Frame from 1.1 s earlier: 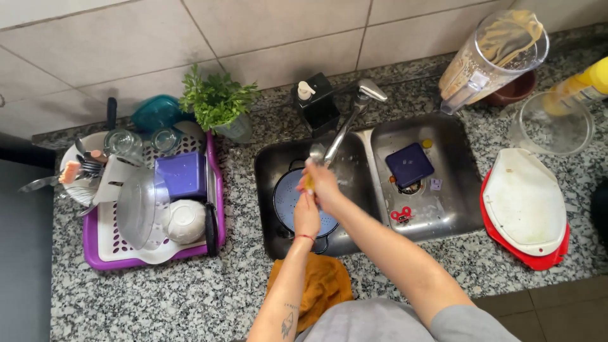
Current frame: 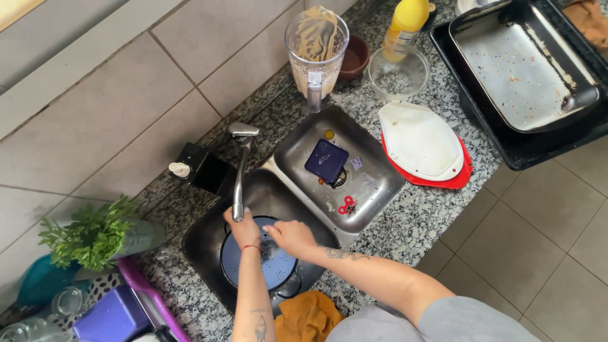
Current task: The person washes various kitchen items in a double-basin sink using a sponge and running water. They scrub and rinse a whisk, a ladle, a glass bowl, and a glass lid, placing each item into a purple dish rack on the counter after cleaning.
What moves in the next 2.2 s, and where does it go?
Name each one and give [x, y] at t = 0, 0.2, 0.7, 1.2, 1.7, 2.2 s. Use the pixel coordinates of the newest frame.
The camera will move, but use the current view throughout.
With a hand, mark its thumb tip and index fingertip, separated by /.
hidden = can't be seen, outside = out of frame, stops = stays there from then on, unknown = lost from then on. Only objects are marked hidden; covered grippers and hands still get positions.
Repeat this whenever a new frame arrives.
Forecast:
metal ladle: [263, 228] [262, 223] [269, 223] [257, 227] [237, 243] [154, 291]
yellow sponge: hidden hidden hidden [274, 235] [287, 224] [301, 243]
left hand: [248, 207]/[239, 208] [257, 212]/[252, 212] [265, 216]/[263, 209] [246, 215]/[254, 218] [222, 231]/[226, 222] [161, 279]/[168, 271]
right hand: [267, 225]/[278, 241] [274, 227]/[286, 234] [277, 232]/[292, 234] [277, 242]/[283, 240] [273, 233]/[282, 222] [285, 244]/[288, 241]

